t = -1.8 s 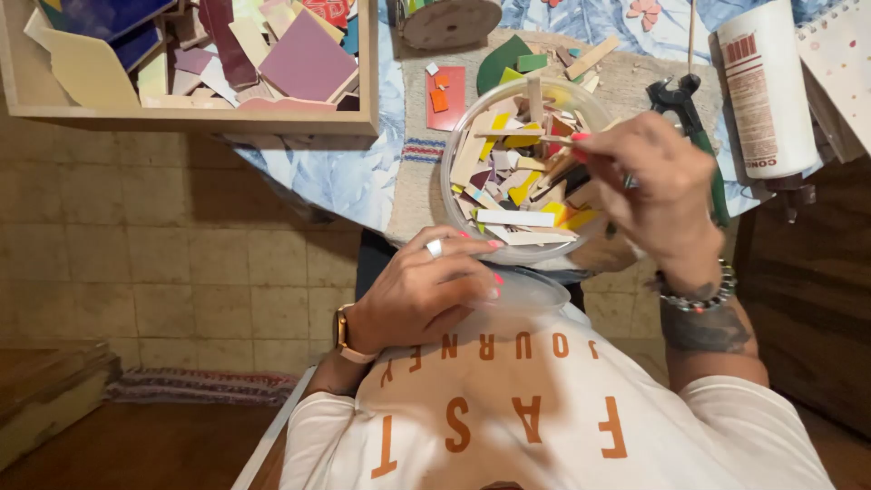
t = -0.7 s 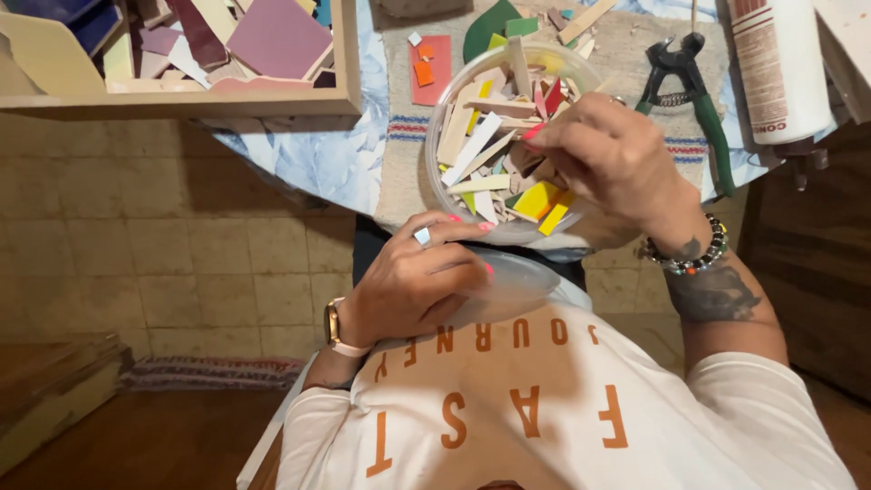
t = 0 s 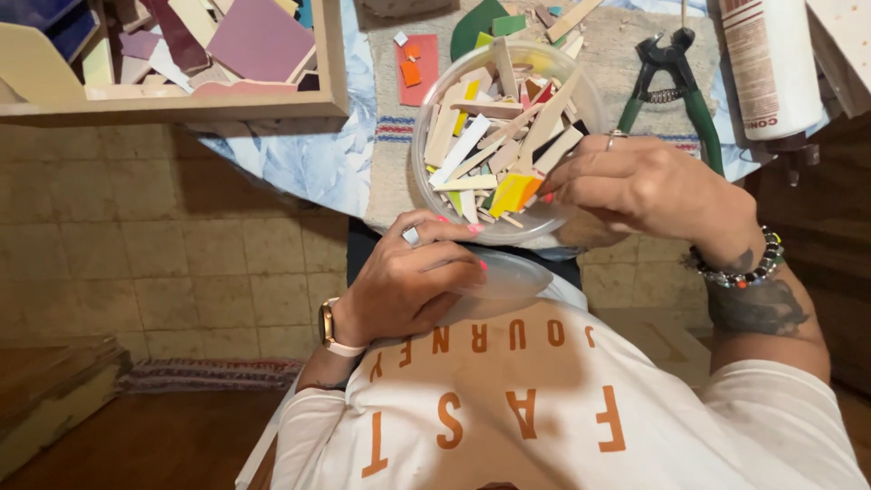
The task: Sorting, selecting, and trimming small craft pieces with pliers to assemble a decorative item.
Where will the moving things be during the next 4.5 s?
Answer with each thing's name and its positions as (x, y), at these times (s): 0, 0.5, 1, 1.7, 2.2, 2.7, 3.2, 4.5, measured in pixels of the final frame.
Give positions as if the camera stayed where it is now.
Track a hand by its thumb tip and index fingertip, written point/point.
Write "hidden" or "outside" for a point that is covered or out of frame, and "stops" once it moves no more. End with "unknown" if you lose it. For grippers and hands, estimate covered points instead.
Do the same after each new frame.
round clear plastic tub of tile scraps: (506, 142) (506, 142) (506, 142) (483, 154) (484, 155) (477, 161) (484, 159) (495, 154)
round translucent plastic lid: (498, 276) (502, 272) (502, 274) (477, 281) (471, 273) (466, 280) (470, 282) (477, 272)
thin beige tile strip: (539, 151) (540, 133) (541, 113) hidden hidden hidden hidden hidden
left hand: (457, 272)/(474, 283) (469, 278)/(477, 276) (465, 271)/(479, 271) (436, 282)/(449, 291) (442, 275)/(457, 274) (449, 276)/(450, 280) (448, 273)/(452, 282) (450, 267)/(459, 277)
right hand: (572, 203)/(561, 194) (526, 184)/(525, 189) (571, 108)/(568, 109) (459, 100)/(458, 88) (459, 123)/(448, 102) (498, 175)/(480, 163) (494, 125)/(494, 139) (495, 121)/(484, 122)

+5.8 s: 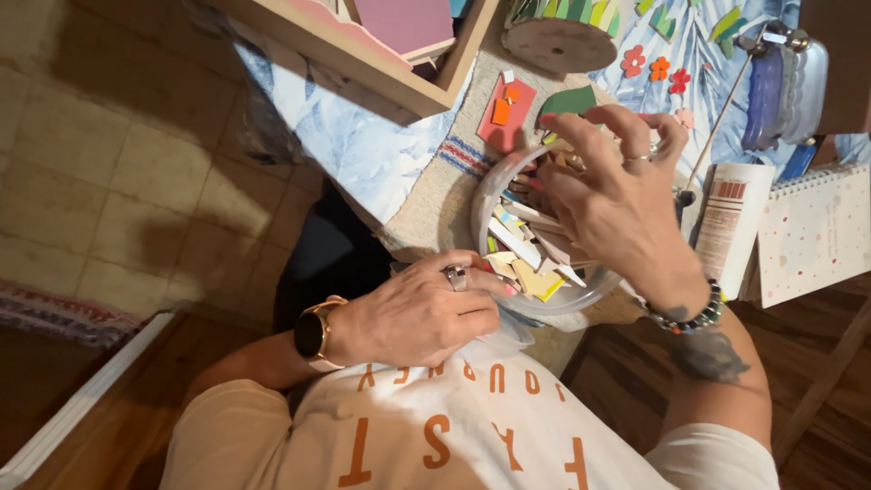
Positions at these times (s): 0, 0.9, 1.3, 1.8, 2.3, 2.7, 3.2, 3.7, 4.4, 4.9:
round translucent plastic lid: (504, 332) (499, 335) (500, 335) (546, 333) (556, 334) (565, 335) (545, 339) (492, 325) (491, 324) (498, 328)
left hand: (469, 312)/(474, 326) (474, 311)/(469, 324) (468, 312)/(474, 322) (510, 341)/(508, 334) (511, 332)/(519, 335) (526, 332)/(531, 335) (503, 350)/(506, 340) (457, 324)/(461, 331) (460, 323)/(463, 330) (461, 331)/(472, 334)
right hand: (541, 176)/(553, 180) (531, 171)/(538, 152) (522, 165)/(534, 151) (746, 150)/(747, 162) (692, 149)/(718, 137) (762, 195)/(783, 183) (654, 244)/(656, 223) (554, 216)/(563, 187) (597, 233)/(588, 206) (586, 175)/(609, 169)

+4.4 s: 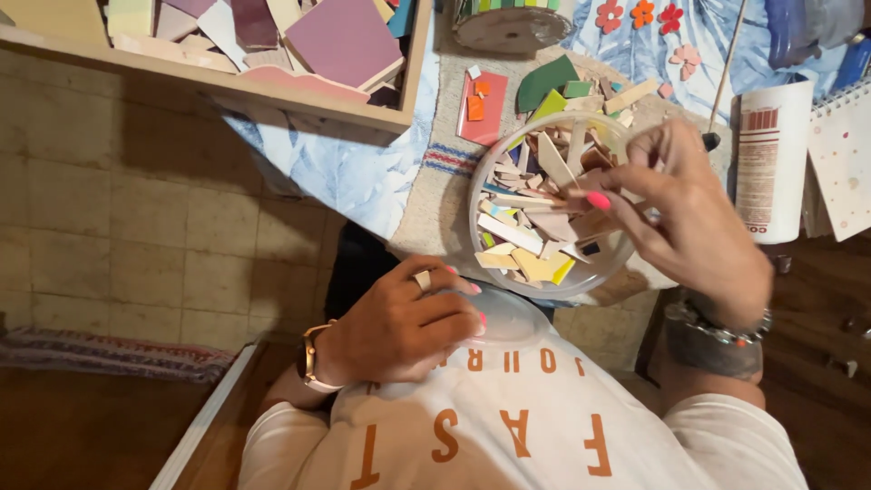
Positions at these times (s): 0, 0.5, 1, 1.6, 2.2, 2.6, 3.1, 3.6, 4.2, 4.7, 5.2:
round translucent plastic lid: (498, 317) (509, 320) (514, 319) (520, 317) (521, 314) (525, 310) (525, 314) (525, 313) (525, 312) stops
long white tile strip: hidden (575, 141) (686, 155) (585, 176) (572, 161) (565, 201) (617, 151) (576, 180) (573, 133) (550, 174) (606, 197)
left hand: (468, 321)/(472, 327) (475, 328)/(483, 329) (488, 325)/(489, 329) (493, 324)/(495, 324) (501, 321)/(496, 323) (506, 314)/(506, 315) (504, 313)/(503, 314) (501, 312)/(500, 314) (500, 308)/(502, 312) (503, 311)/(500, 309) (491, 302)/(503, 299)
right hand: (598, 206)/(585, 181) (574, 151)/(596, 139) (734, 156)/(773, 142) (633, 190)/(623, 179) (608, 177)/(596, 174) (609, 232)/(599, 231) (657, 169)/(653, 159) (625, 190)/(602, 182) (603, 145)/(601, 133) (591, 199)/(580, 196) (664, 208)/(641, 214)

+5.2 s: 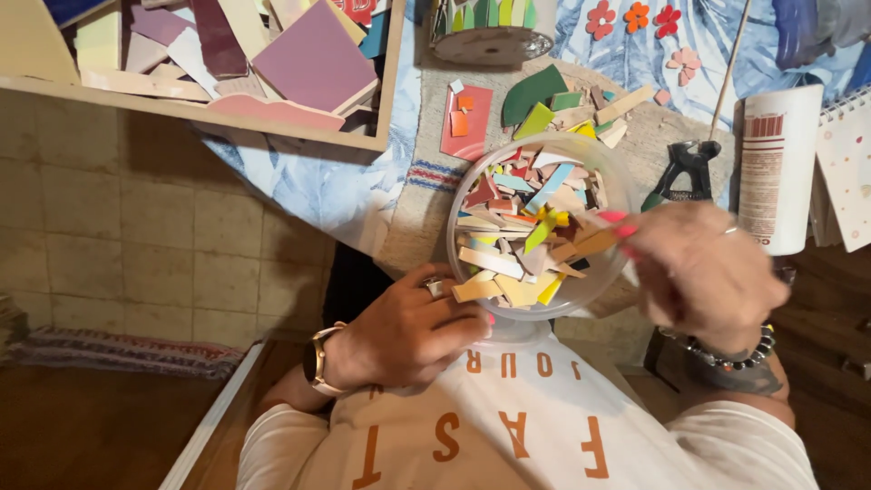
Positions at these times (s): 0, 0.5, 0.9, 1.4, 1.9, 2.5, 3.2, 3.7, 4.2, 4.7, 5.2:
round translucent plastic lid: (504, 333) (506, 336) (502, 340) (512, 337) (512, 338) (510, 344) (569, 389) (611, 290) (653, 224) (742, 235) (778, 246)
long white tile strip: (588, 220) (588, 166) (575, 178) (531, 243) (526, 250) (543, 244) (543, 244) hidden hidden hidden hidden
left hand: (468, 329)/(482, 325) (467, 336)/(480, 336) (478, 345)/(476, 341) (480, 344)/(489, 340) (479, 345)/(488, 341) (469, 349)/(486, 344) (534, 401)/(529, 366) (527, 281)/(515, 226) (546, 339)/(540, 220) (574, 315)/(586, 219) (608, 358)/(660, 275)
right hand: (643, 237)/(622, 241) (624, 183)/(613, 156) (606, 183)/(599, 180) (576, 338)/(556, 276) (566, 333)/(557, 286) (590, 195)/(595, 193) (717, 249)/(681, 215) (753, 297)/(659, 249) (759, 271)/(690, 225) (814, 296)/(769, 215) (838, 311)/(816, 239)

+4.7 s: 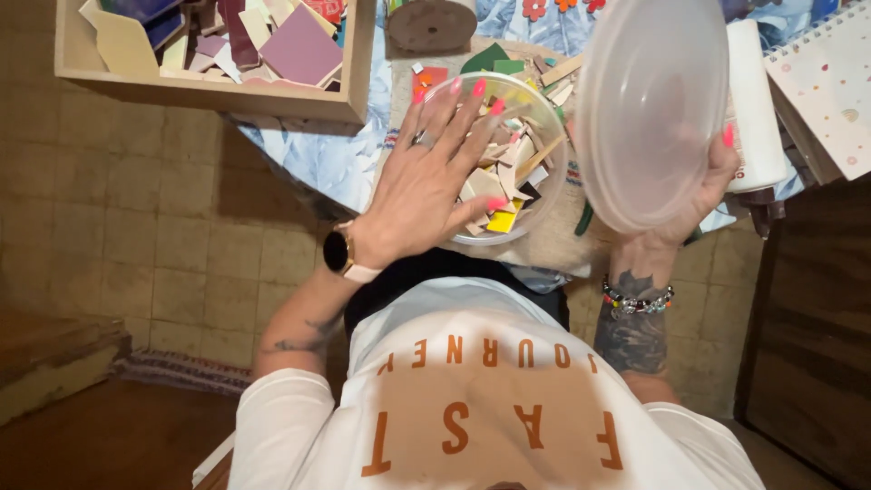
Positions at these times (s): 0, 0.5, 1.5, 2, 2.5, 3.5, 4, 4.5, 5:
round clear plastic tub of tile scraps: (483, 158) (483, 158) (487, 162) (487, 157) (488, 163) (489, 167) outside outside outside
round translucent plastic lid: (653, 109) (701, 123) (491, 148) (492, 146) (491, 153) (492, 157) outside outside outside
left hand: (510, 205)/(501, 108) (552, 250)/(578, 152) (403, 180)/(386, 129) (411, 169)/(401, 138) (418, 191)/(415, 172) (413, 218)/(377, 121) outside outside outside
right hand: (722, 141)/(684, 93) (768, 166)/(744, 112) (548, 163)/(566, 207) (546, 108)/(560, 153) (547, 139)/(554, 162) (539, 146)/(539, 157) outside outside outside

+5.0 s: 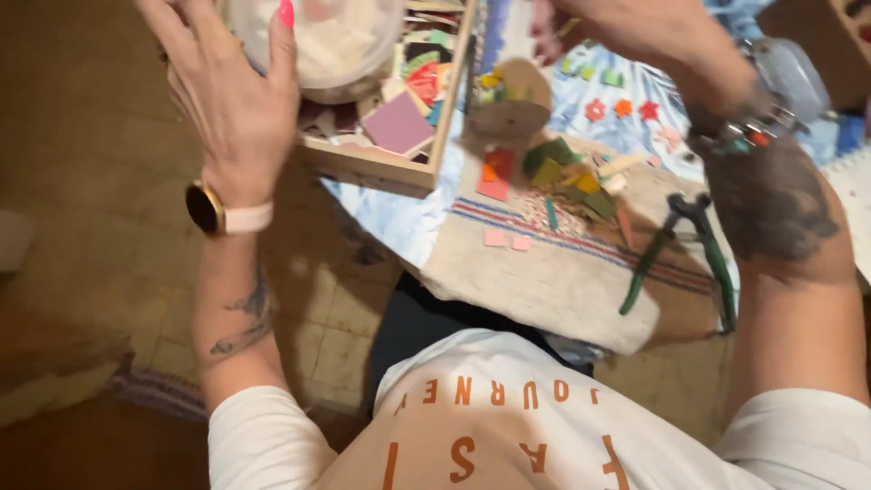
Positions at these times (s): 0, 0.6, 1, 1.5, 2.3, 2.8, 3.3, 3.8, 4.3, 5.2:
green-handled tile nippers: (689, 229) (689, 229) (694, 227) (712, 247) (716, 237) (689, 253) (673, 272) (648, 244) (653, 288) (620, 249)
pointed pink tile strip: (625, 225) (631, 240) (631, 236) (632, 231) (527, 149) (527, 152) (554, 183) (555, 212) (563, 221) (557, 221)
left hand: (281, 1)/outside (624, 231)/(637, 220) (628, 232)/(630, 227) (625, 240)/(640, 220) (532, 176)/(532, 158) (535, 175)/(536, 165) (547, 195)/(556, 180) (567, 224)/(570, 220) (571, 232)/(576, 225) (554, 219)/(560, 216)
right hand: outside/(536, 40) (635, 261)/(664, 276) (644, 262)/(664, 281) (682, 284)/(700, 290) (704, 301)/(713, 305) (680, 324)/(695, 321) (657, 339)/(665, 299) (642, 268)/(660, 234) (648, 309)/(684, 316) (656, 291)/(647, 257)

